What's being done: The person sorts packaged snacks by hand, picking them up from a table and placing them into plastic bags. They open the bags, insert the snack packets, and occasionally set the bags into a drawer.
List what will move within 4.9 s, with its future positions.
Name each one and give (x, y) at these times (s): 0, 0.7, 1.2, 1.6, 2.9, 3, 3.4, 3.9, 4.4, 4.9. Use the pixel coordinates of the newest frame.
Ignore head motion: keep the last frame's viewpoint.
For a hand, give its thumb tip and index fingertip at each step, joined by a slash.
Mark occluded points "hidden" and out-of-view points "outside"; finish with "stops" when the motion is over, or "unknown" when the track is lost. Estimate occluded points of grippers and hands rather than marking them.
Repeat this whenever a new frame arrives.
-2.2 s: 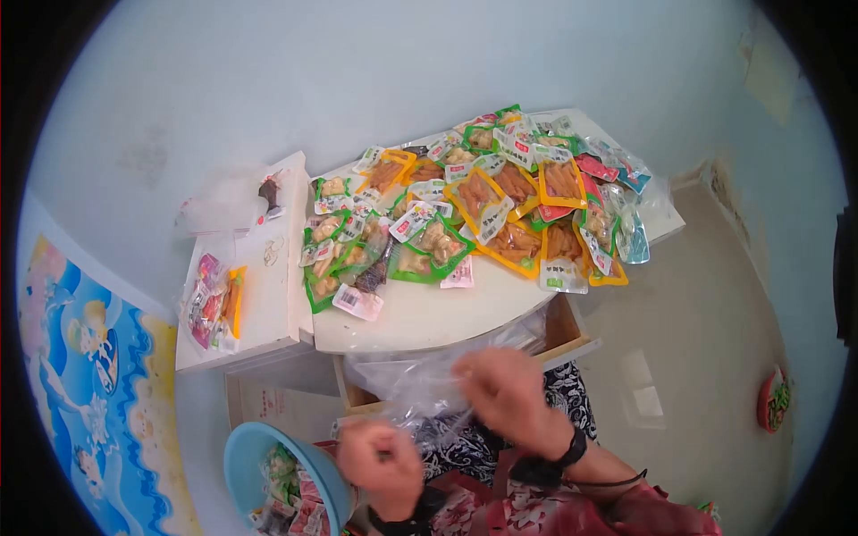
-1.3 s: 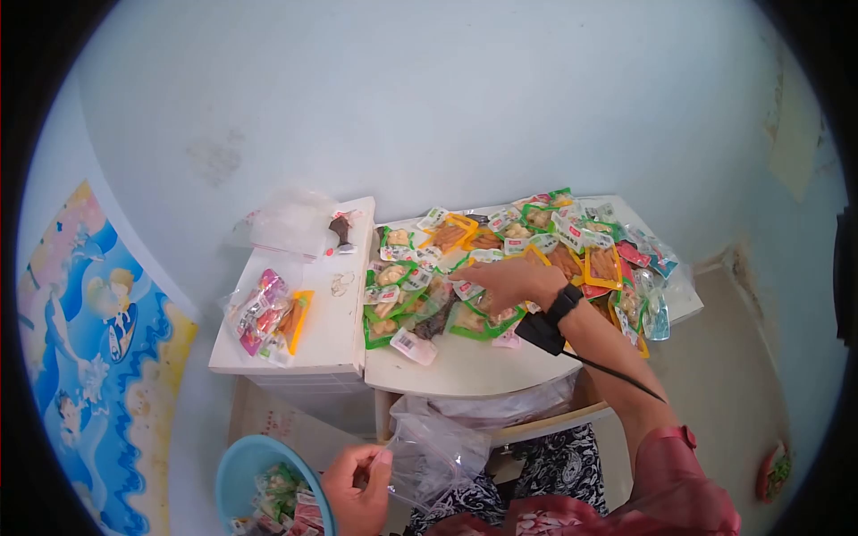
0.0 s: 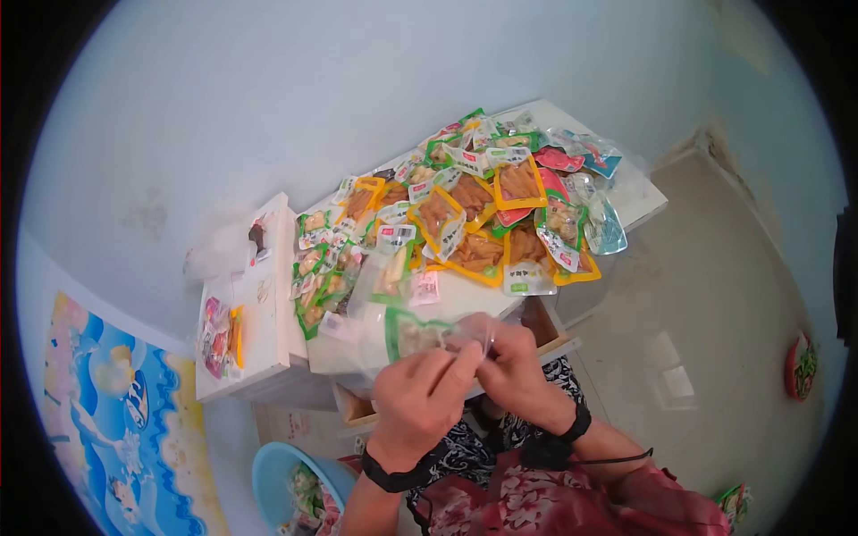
clear plastic zip bag: (402, 322) (456, 294) (415, 307) (394, 307) (406, 325) (404, 326) (399, 315) (400, 323) (395, 319) (379, 327)
green-edged snack packet: (426, 338) (454, 285) (411, 317) (397, 322) (389, 337) (390, 331) (383, 321) (385, 339) (383, 334) (371, 347)
left hand: (460, 372)/(477, 345) (437, 365)/(436, 338) (394, 401)/(371, 384) (464, 361)/(429, 324) (428, 390)/(426, 390) (423, 391)/(422, 390) (422, 390)/(423, 386) (361, 310)/(351, 283) (380, 322)/(373, 291) (380, 337)/(376, 324)
right hand: (456, 345)/(454, 337) (483, 302)/(477, 288) (459, 316)/(453, 316) (433, 323)/(432, 319) (416, 344)/(414, 345) (409, 337)/(406, 334) (402, 325)/(402, 301) (409, 330)/(393, 310) (408, 325)/(409, 309) (426, 309)/(420, 300)

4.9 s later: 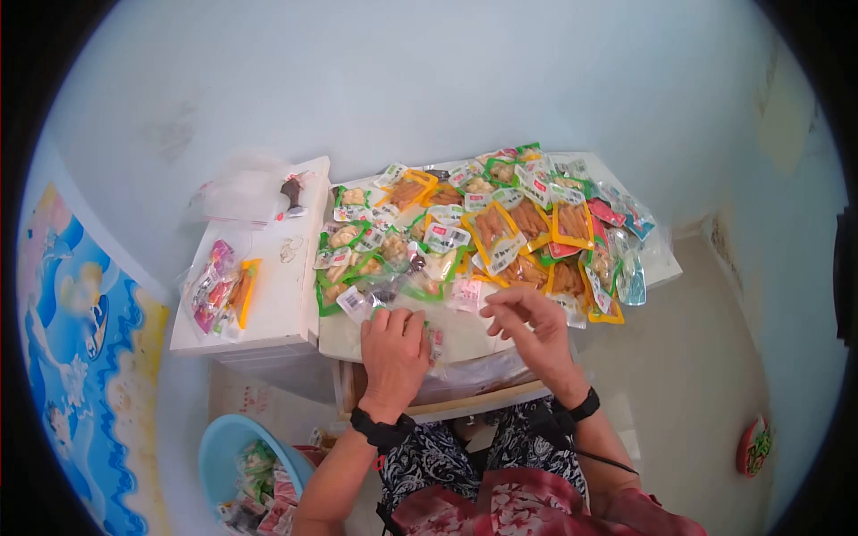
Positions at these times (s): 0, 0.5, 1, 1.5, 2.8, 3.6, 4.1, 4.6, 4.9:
clear plastic zip bag: (422, 322) (410, 318) (415, 318) (419, 316) (449, 316) (433, 320) (434, 325) (438, 327) (445, 326)
green-edged snack packet: (397, 248) (397, 248) (402, 241) (503, 238) (453, 314) (429, 306) (432, 305) (430, 310) (441, 305)
left hand: (420, 333)/(421, 318) (423, 325)/(422, 316) (422, 324)/(421, 316) (417, 319)/(415, 305) (469, 335)/(468, 328) (483, 352)/(487, 339) (468, 377)/(466, 368) (497, 388)/(491, 382) (454, 387)/(456, 399)
right hand: (494, 314)/(489, 304) (407, 236)/(407, 227) (386, 234)/(395, 205) (523, 238)/(527, 227) (480, 365)/(474, 332) (462, 360)/(462, 347) (454, 370)/(436, 327) (453, 368)/(439, 344) (448, 356)/(452, 343)

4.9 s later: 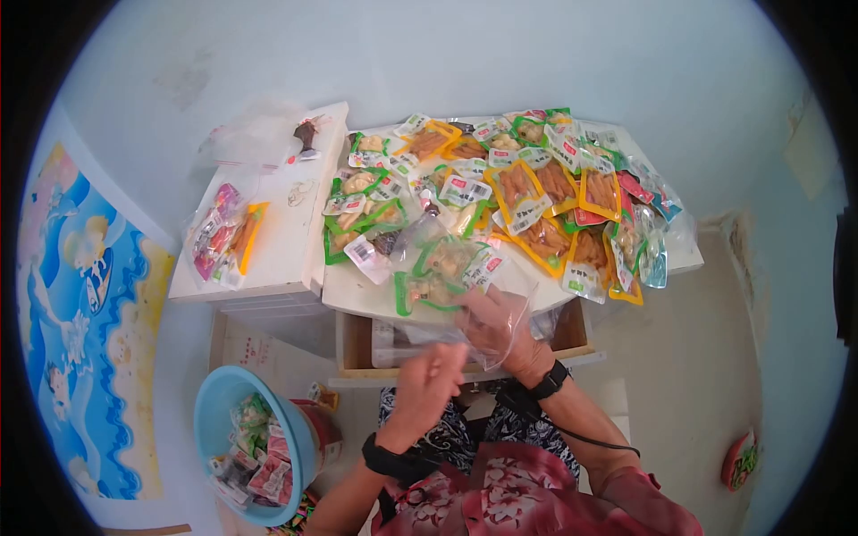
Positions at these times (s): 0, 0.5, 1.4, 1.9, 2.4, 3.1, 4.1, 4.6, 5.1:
clear plastic zip bag: (459, 284) (445, 286) (435, 308) (438, 299) (480, 294) (463, 302) (462, 307) (478, 311) (473, 298)
green-edged snack packet: (430, 295) (411, 296) (395, 314) (402, 302) (454, 316) (451, 323) (438, 324) (470, 327) (469, 312)
green-edged snack packet: (457, 261) (446, 266) (432, 283) (419, 273) (458, 285) (430, 287) (441, 283) (456, 286) (460, 270)
left hand: (463, 351)/(463, 364) (439, 336)/(447, 357) (437, 350)/(431, 356) (369, 316)/(382, 320) (417, 330)/(417, 348) (416, 330)/(411, 349) (380, 321)/(389, 331) (430, 330)/(441, 331) (425, 307)/(426, 274)
right hand: (459, 316)/(465, 303) (445, 322)/(454, 320) (465, 322)/(471, 309) (463, 315)/(463, 308) (518, 287)/(515, 257) (477, 292)/(481, 275) (502, 298)/(506, 287) (492, 314)/(509, 319) (496, 294)/(514, 295)

